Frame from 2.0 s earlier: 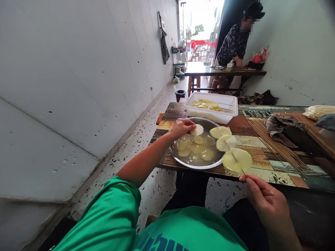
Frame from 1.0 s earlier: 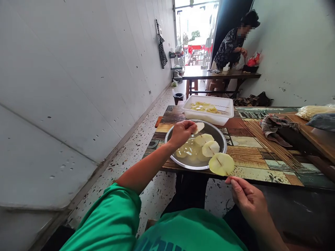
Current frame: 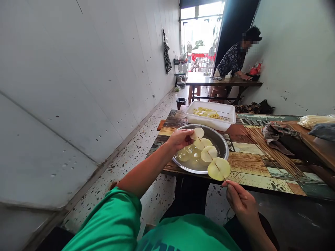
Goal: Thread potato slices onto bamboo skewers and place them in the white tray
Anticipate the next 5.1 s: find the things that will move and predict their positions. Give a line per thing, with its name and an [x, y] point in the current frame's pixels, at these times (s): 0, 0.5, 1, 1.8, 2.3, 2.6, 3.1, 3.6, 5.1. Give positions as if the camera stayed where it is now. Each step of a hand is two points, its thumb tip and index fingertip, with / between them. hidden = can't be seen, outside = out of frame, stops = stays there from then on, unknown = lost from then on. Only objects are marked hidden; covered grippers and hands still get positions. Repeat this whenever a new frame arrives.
bamboo skewer with potato slices: [214, 161] [215, 160] [216, 153] [221, 151] [219, 155] [214, 161] [218, 156] [215, 161] [211, 163]
small pale potato slice: [198, 133] [199, 131] [204, 126] [213, 118] [211, 120] [200, 127] [204, 121] [198, 127] [185, 136]
thin yellow potato slice: [203, 144] [205, 141] [209, 135] [215, 129] [213, 133] [208, 139] [216, 143] [211, 146] [201, 150]
left hand: [194, 131]/[194, 131] [198, 129]/[195, 131] [208, 138]/[213, 142] [229, 157]/[229, 160] [223, 147]/[223, 151] [206, 130]/[211, 135] [216, 138]/[222, 140] [218, 144]/[217, 146] [201, 151]/[196, 157]
right hand: [227, 186]/[221, 185] [227, 185]/[221, 185] [228, 180]/[221, 178] [229, 179]/[220, 180] [228, 184]/[219, 185] [226, 187]/[219, 190] [228, 183]/[221, 185] [228, 188]/[222, 194] [229, 184]/[224, 186]

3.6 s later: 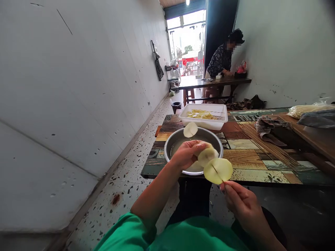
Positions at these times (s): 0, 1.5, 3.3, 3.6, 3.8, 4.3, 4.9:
bamboo skewer with potato slices: [210, 161] [207, 163] hidden [218, 149] [213, 154] [213, 164] [215, 160]
small pale potato slice: [191, 130] [180, 140] hidden [202, 125] [196, 129] [190, 132] [205, 141]
thin yellow potato slice: [203, 146] [194, 151] hidden hidden hidden hidden hidden
left hand: [208, 144]/[209, 146] [193, 153]/[190, 159] [152, 155]/[149, 156] [148, 145]/[146, 144] [155, 130]/[156, 128] [188, 129]/[189, 129] [201, 138]/[199, 140]
right hand: [224, 186]/[220, 193] [226, 182]/[222, 184] unknown

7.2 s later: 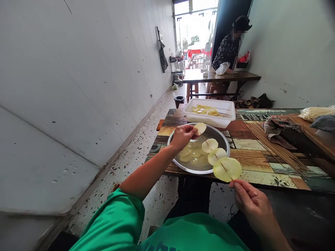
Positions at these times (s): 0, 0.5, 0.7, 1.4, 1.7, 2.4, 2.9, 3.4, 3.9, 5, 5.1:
small yellow potato slice: [199, 129] [202, 130] [203, 130] [203, 132] [204, 131] [203, 132] [204, 131] [204, 131] [204, 132] [203, 134] [205, 134]
right hand: [233, 183]/[229, 186] [231, 179]/[226, 184] [228, 184]/[225, 183] [236, 183]/[232, 187] [234, 182]/[231, 183] [235, 191]/[231, 191] [237, 183]/[232, 185] [234, 182]/[231, 187] [235, 182]/[231, 187] [231, 185]/[227, 186] [231, 183]/[227, 188]

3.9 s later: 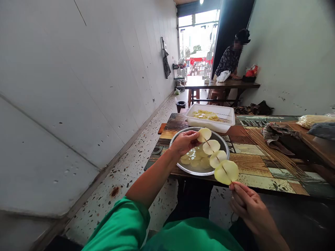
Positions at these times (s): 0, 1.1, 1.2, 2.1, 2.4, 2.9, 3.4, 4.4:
bamboo skewer with potato slices: [219, 162] [216, 163] [217, 163] [218, 160] [219, 161] [217, 163] [215, 164] [211, 155]
small pale potato slice: [211, 147] [209, 149] [210, 148] [210, 147] [211, 146] [207, 150] [206, 150] [198, 148]
small yellow potato slice: [204, 135] [204, 137] [205, 137] [206, 139] [206, 138] [202, 142] [201, 141] [189, 142]
left hand: [201, 132]/[198, 135] [202, 134]/[198, 136] [203, 135]/[199, 136] [204, 136]/[199, 139] [204, 137]/[200, 137] [204, 139]/[198, 140] [202, 139]/[197, 139] [195, 144]/[197, 140]
right hand: [234, 183]/[229, 188] [230, 186]/[226, 188] [230, 184]/[226, 190] [234, 182]/[229, 186] [235, 182]/[230, 186] [232, 188]/[228, 189] [234, 193]/[228, 187] [234, 169]/[228, 164]

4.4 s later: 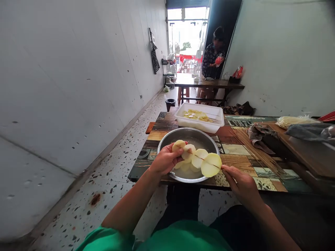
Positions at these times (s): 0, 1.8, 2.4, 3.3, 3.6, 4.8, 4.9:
bamboo skewer: hidden hidden [237, 173] [215, 184] [204, 174] stops
left hand: [185, 149]/[187, 143] [187, 169]/[188, 169] [189, 178]/[196, 169] [191, 142]/[186, 141] [189, 144]/[183, 144] [189, 147]/[185, 146] [189, 148]/[185, 146]
right hand: [225, 173]/[218, 167] [256, 146]/[256, 148] [244, 194]/[240, 190] [222, 204]/[216, 194] [216, 201]/[209, 191] stops

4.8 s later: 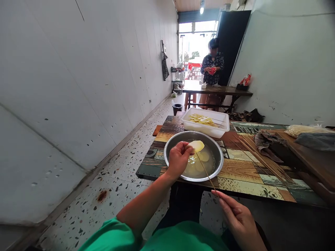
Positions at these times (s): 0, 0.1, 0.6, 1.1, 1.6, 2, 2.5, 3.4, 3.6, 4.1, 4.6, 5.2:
bamboo skewer: [207, 174] [207, 174] [207, 175] [208, 177] [208, 171] [208, 173] [211, 177] [211, 179] [211, 176] [209, 176] [213, 174] [214, 175]
large yellow potato slice: [196, 146] [197, 147] [197, 148] [199, 150] [198, 148] [198, 150] [198, 152] [203, 157] [202, 157] [202, 155] [205, 155] [207, 158]
left hand: [194, 148]/[190, 147] [194, 149]/[190, 147] [193, 150]/[191, 148] [197, 152]/[193, 151] [200, 150]/[195, 150] [200, 151]/[194, 152] [201, 153]/[193, 155] [202, 157]/[199, 156] [203, 156]/[200, 156] [204, 155]/[199, 158] [205, 157]/[201, 160] [207, 160]/[202, 162]
right hand: [219, 200]/[211, 192] [219, 201]/[212, 193] [214, 199]/[211, 191] [215, 199]/[210, 194] [215, 190]/[210, 182] [216, 191]/[210, 185] [220, 194]/[213, 199] [218, 191]/[212, 194] [216, 194]/[215, 187] [213, 189]/[210, 189] [214, 187]/[213, 183] [219, 189]/[216, 186]

